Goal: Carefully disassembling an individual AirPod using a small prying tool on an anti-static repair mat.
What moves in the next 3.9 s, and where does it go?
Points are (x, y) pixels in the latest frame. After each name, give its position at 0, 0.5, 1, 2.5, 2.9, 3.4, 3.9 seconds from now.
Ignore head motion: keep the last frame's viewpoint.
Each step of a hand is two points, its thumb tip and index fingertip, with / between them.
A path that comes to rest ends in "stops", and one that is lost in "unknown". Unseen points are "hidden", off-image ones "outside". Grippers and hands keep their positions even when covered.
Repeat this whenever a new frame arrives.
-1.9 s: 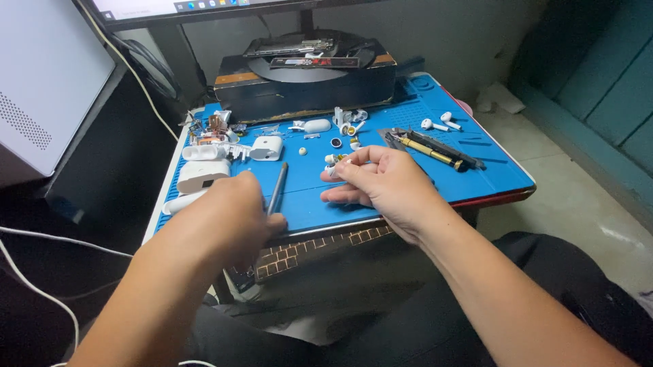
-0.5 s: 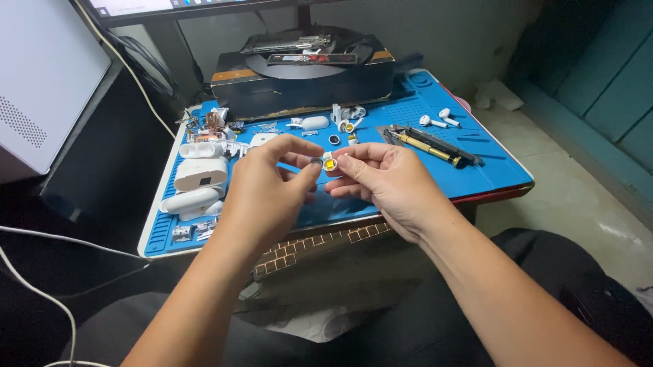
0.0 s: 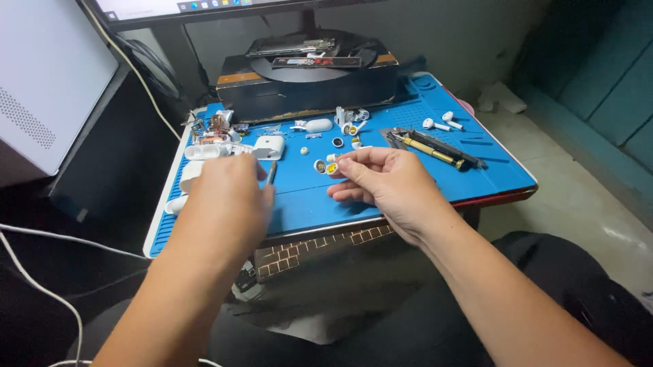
metal prying tool: (271, 177) (255, 155) (245, 158) (267, 212) (261, 206) (268, 200) (270, 197)
opened white earbud with yellow interior: (332, 168) (333, 168) (334, 163) (336, 157) (337, 157) (338, 156) (341, 154)
left hand: (262, 183)/(260, 177) (260, 154)/(274, 153) (275, 153)/(267, 148) (293, 197)/(279, 197) (285, 199)/(273, 195) (276, 201)/(263, 192) (276, 199)/(266, 190)
right hand: (339, 160)/(334, 162) (339, 163)/(331, 160) (341, 162)/(333, 157) (347, 156)/(336, 156) (347, 157)/(334, 155) (347, 156)/(333, 154) (350, 151)/(333, 152)

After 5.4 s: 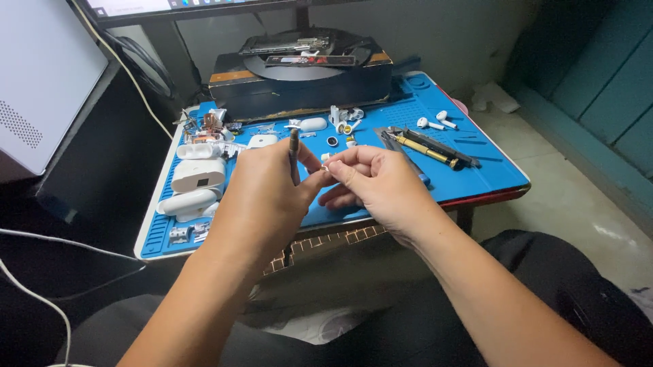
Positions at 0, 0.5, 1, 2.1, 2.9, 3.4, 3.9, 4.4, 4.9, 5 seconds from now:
metal prying tool: (294, 168) (288, 173) (285, 205) (281, 209) (276, 204) (276, 205) (257, 190) (237, 161) (199, 199) (202, 210)
opened white earbud with yellow interior: (325, 164) (324, 165) (325, 164) (359, 151) (356, 148) stops
intact white earbud: (444, 118) (444, 118) (444, 118) (444, 118) (444, 118) (416, 111) (389, 103) (328, 163) (314, 181) (313, 182)
left hand: (336, 170)/(317, 174) (327, 173)/(315, 177) (315, 174)/(311, 178) (292, 166)/(299, 170) (281, 159)/(294, 162) (280, 162)/(292, 165) (250, 135)/(271, 144) (280, 185)/(279, 189) (283, 186)/(264, 185) (284, 193)/(267, 192)
right hand: (326, 167)/(323, 169) (331, 162)/(324, 164) (331, 162)/(328, 159) (379, 160)/(374, 159) (343, 136)/(345, 126) (439, 112)/(446, 103) (390, 98)/(382, 91) (329, 177)/(316, 182) (314, 184)/(310, 208) (316, 185)/(312, 209)

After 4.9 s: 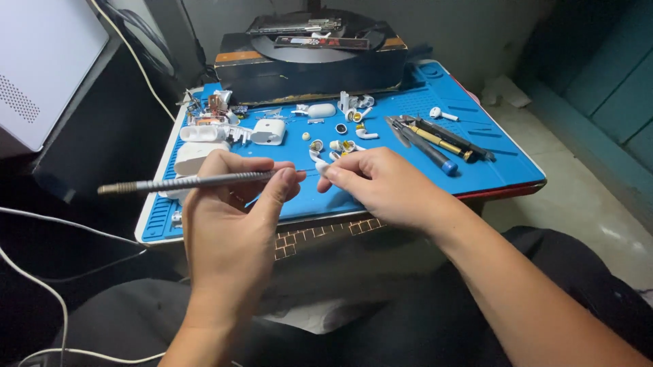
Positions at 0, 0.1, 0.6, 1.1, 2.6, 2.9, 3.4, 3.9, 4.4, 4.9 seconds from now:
metal prying tool: (204, 181) (207, 193) (182, 170) (299, 140) (313, 140) (313, 142) (277, 106) (232, 115) (237, 151) (226, 200)
intact white earbud: (323, 167) (322, 169) (321, 173) (317, 173) (325, 160) (328, 164) (332, 169) (334, 168) (337, 166) (334, 162)
left hand: (292, 171)/(273, 169) (294, 178)/(275, 177) (263, 156)/(274, 172) (322, 174)/(315, 176) (328, 164)/(324, 168) (327, 163)/(335, 158) (282, 131)/(308, 139) (252, 124)/(272, 135) (287, 179)/(289, 174) (304, 160)/(283, 172)
right hand: (323, 170)/(318, 195) (325, 172)/(319, 197) (325, 178)/(312, 194) (325, 180)/(324, 195) (327, 171)/(318, 182) (330, 172)/(312, 166) (329, 168)/(321, 162) (330, 167)/(320, 158) stops

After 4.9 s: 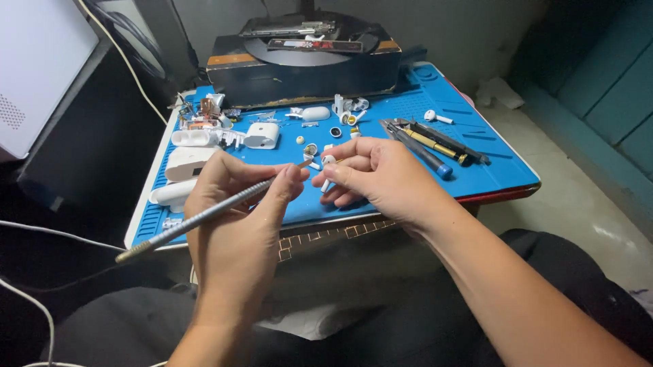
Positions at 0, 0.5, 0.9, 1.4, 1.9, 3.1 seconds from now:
intact white earbud: (328, 168) (323, 169) (322, 168) (321, 169) (320, 170) (328, 153)
right hand: (324, 169)/(319, 162) (316, 175)/(310, 166) (317, 177)/(322, 164) (315, 188)/(331, 183) (314, 188)/(328, 184) (335, 154)/(324, 162)

